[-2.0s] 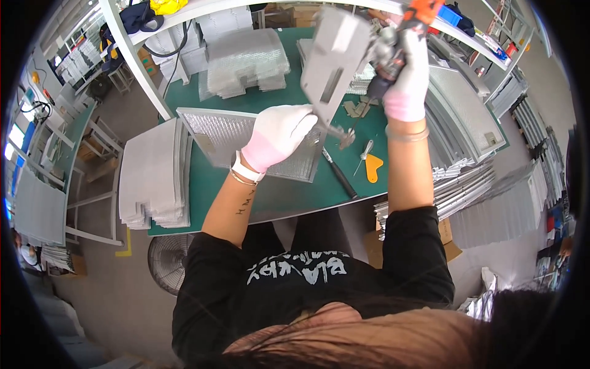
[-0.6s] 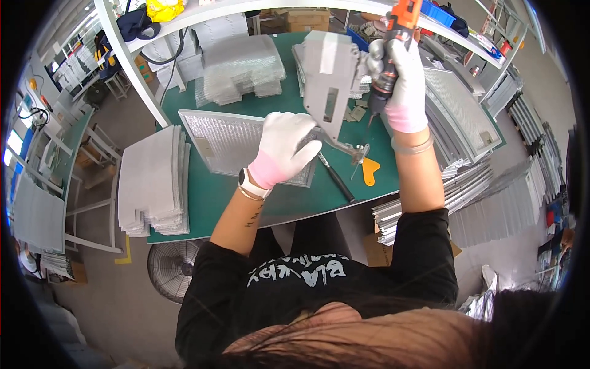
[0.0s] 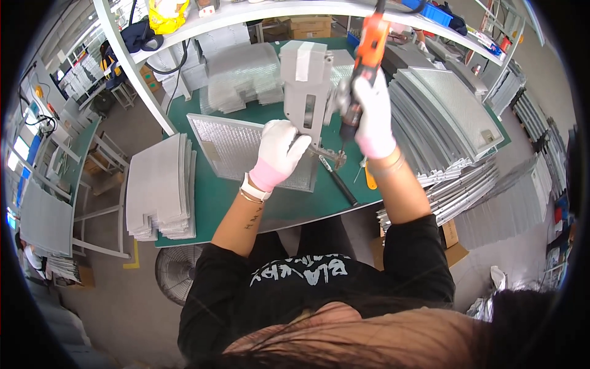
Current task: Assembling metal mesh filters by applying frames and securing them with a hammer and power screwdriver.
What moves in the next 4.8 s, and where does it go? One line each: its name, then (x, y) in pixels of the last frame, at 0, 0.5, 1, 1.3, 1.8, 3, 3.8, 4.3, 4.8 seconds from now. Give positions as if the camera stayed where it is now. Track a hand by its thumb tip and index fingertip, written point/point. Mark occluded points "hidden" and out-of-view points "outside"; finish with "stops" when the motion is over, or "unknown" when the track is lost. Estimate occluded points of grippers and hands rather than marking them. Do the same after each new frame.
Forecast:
orange power screwdriver with grey screw feeder: (360, 85) (382, 71) (363, 81) (365, 79) (394, 46) (301, 53) (296, 49) (324, 31) (325, 68)
framed metal mesh filter: (251, 152) (249, 156) (254, 154) (252, 153) (249, 161) (239, 163) (249, 155) (259, 204) (288, 232)
left hand: (308, 141)/(300, 140) (311, 149)/(305, 146) (311, 148)/(303, 148) (313, 149)/(304, 148) (323, 149)/(309, 149) (323, 151)/(318, 148) (322, 145)/(314, 139) (262, 264)/(251, 262) (273, 204)/(265, 196)
right hand: (362, 76)/(360, 55) (382, 58)/(376, 53) (363, 77)/(358, 59) (367, 71)/(362, 61) (416, 14)/(400, 12) (312, 41)/(266, 32) (310, 49)/(274, 42) (337, 1)/outside (329, 58)/(305, 40)

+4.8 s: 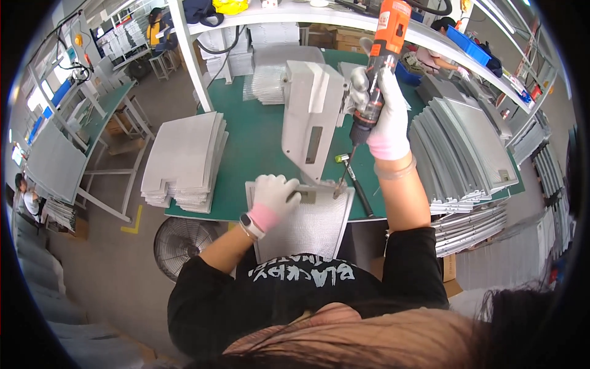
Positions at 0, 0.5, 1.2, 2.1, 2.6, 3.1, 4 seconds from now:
orange power screwdriver with grey screw feeder: (376, 78) (360, 115) (347, 144) (388, 63) (425, 33) (401, 27) (401, 27)
framed metal mesh filter: (302, 226) (316, 238) (314, 242) (294, 220) (275, 156) (305, 219) (481, 137)
left hand: (294, 196)/(288, 187) (309, 228)/(300, 221) (310, 233)/(309, 221) (290, 188)/(277, 186) (251, 97)/(239, 103) (327, 176)/(316, 167) (182, 172)/(168, 173)
right hand: (386, 69)/(366, 49) (365, 108)/(352, 78) (345, 150)/(334, 119) (396, 39)/(380, 34) (421, 39)/(425, 18) (363, 198)/(353, 165) (506, 177)/(511, 174)

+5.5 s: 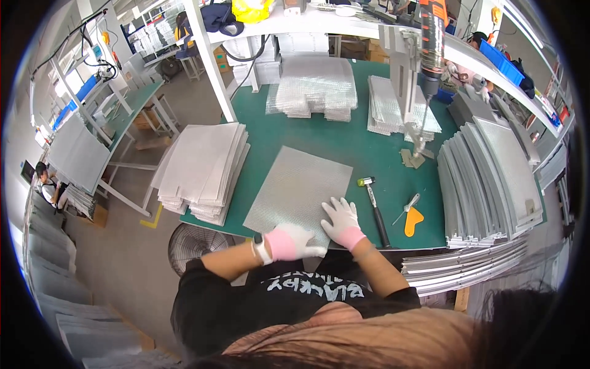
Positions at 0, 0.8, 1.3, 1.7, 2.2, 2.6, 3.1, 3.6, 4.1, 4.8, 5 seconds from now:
shiny notched expanded mesh sheet: (315, 81) (312, 66) (305, 185) (303, 190) (303, 191) (304, 190) (305, 187) (305, 187) (305, 187) hidden hidden
shiny notched expanded mesh sheet: (396, 103) (396, 103) (396, 103) (396, 103) (396, 103) (396, 103) (394, 101) (368, 86) (302, 169) (306, 189) (307, 188)
left hand: (319, 244)/(305, 230) (259, 69)/(262, 63) (272, 214)/(260, 198) (274, 212)/(261, 194) (275, 213)/(261, 195) (273, 215)/(267, 197) (271, 211)/(262, 186) (302, 206)/(308, 189) (272, 206)/(264, 189) (285, 219)/(271, 197) (286, 219)/(272, 197)
right hand: (327, 220)/(328, 202) (334, 208)/(331, 191) (344, 213)/(365, 184) (337, 211)/(352, 187) (336, 214)/(345, 196) (343, 202)/(347, 190) (390, 105)/(407, 104) (372, 151)/(396, 130) (348, 211)/(364, 181) (340, 219)/(349, 201) (340, 218)/(348, 202)

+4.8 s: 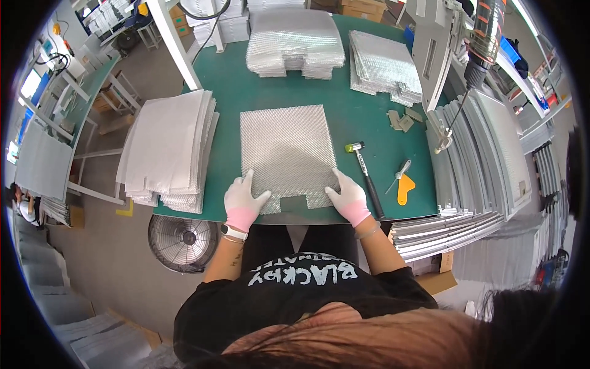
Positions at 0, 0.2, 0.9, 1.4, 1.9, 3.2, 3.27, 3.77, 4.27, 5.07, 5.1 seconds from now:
shiny notched expanded mesh sheet: (288, 157) (288, 156) (291, 174) (290, 175) (290, 175) (298, 189) (297, 189) (298, 192) (299, 192) (308, 173) (310, 173)
small grey plastic latch handle: (395, 118) (395, 118) (395, 118) (304, 247) (295, 233) (322, 241) (321, 241) (319, 245) (320, 246) (323, 225) (323, 225)
left hand: (268, 193)/(250, 170) (268, 194)/(250, 170) (269, 214)/(258, 185) (276, 229)/(284, 229) (289, 233)/(294, 234) (323, 225)/(328, 203) (323, 226)/(327, 204) (321, 230)/(327, 209) (321, 231)/(325, 208) (318, 228)/(326, 199) (318, 231)/(326, 202)
right hand: (328, 188)/(336, 168) (328, 188)/(335, 169) (404, 126)/(404, 117) (306, 248)/(305, 240) (299, 233)/(297, 232) (333, 226)/(326, 225) (332, 227)/(325, 226) (327, 229)/(323, 230) (326, 232)/(324, 230) (340, 266)/(337, 258) (354, 262)/(351, 255)

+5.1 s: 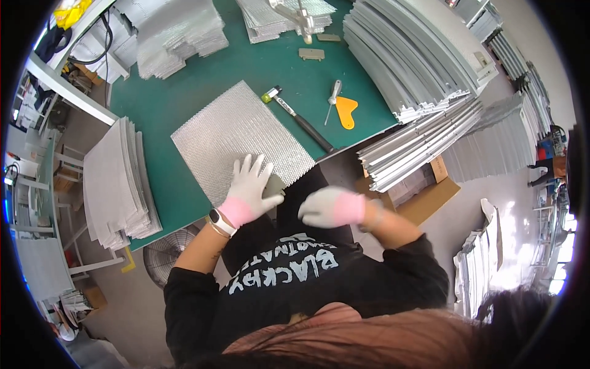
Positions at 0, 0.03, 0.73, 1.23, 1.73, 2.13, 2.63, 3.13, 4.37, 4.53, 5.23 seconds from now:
shiny notched expanded mesh sheet: (240, 143) (242, 142) (215, 125) (217, 124) (217, 124) (217, 124) (217, 124) (212, 117) (219, 133) (219, 139) (211, 113)
small grey plastic latch handle: (274, 186) (275, 187) (239, 163) (232, 162) (232, 162) (232, 162) (232, 162) (225, 150) (221, 174) (214, 186) (220, 152)
long aluminium frame strip: hidden hidden hidden (384, 157) (313, 165) (291, 240) (312, 209) (300, 200) (306, 212) (307, 219) (308, 214)
left hand: (273, 191)/(266, 160) (275, 194)/(268, 162) (244, 180)/(243, 158) (306, 213)/(308, 198) (181, 204)/(185, 182) (142, 221)/(166, 223) (199, 221)/(209, 211) (180, 136)/(165, 133) (234, 192)/(247, 189) (244, 183)/(261, 179) (257, 127)/(268, 121)
right hand: (309, 220)/(304, 214) (318, 211)/(312, 205) (386, 190)/(380, 179) (351, 181)/(347, 181) (369, 150)/(356, 149) (463, 130)/(456, 130) (275, 91)/(271, 97) (255, 117)/(259, 111) (258, 149)/(257, 138) (263, 162)/(263, 149) (285, 166)/(283, 144)

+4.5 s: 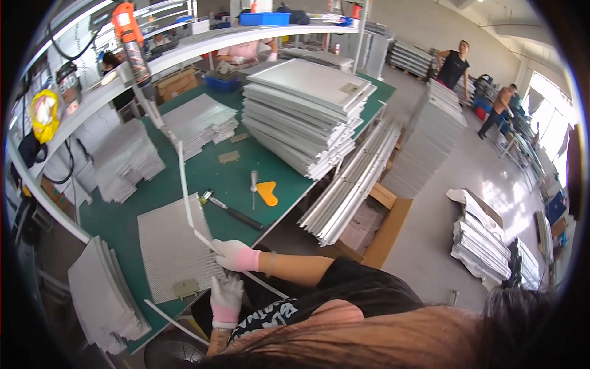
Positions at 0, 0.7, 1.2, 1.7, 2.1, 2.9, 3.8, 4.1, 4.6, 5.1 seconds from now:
shiny notched expanded mesh sheet: (178, 247) (165, 227) (167, 230) (162, 242) (158, 249) (164, 236) (166, 234) (144, 226) (113, 237) (82, 148)
small grey plastic latch handle: (186, 288) (182, 258) (185, 259) (185, 268) (183, 269) (186, 262) (192, 259) (188, 267) (179, 294) (123, 221)
long aluminium frame strip: (275, 291) (273, 286) (279, 285) (283, 279) (270, 266) (252, 255) (257, 258) (252, 262) (238, 278) (184, 285)
left hand: (210, 280)/(224, 273) (204, 230)/(211, 223) (206, 230)/(213, 224) (206, 235)/(211, 229) (188, 242)/(204, 225) (196, 237)/(203, 228) (160, 287)/(154, 279) (155, 302)/(140, 292) (151, 332)/(142, 323) (91, 263)/(91, 262)
right hand: (218, 256)/(215, 247) (235, 253)/(229, 237) (242, 258)/(235, 242) (236, 252)/(225, 238) (207, 241)/(214, 244) (200, 227)/(205, 229) (212, 225)/(212, 228) (217, 226)/(212, 224) (203, 239)/(192, 236) (155, 180)/(167, 178)

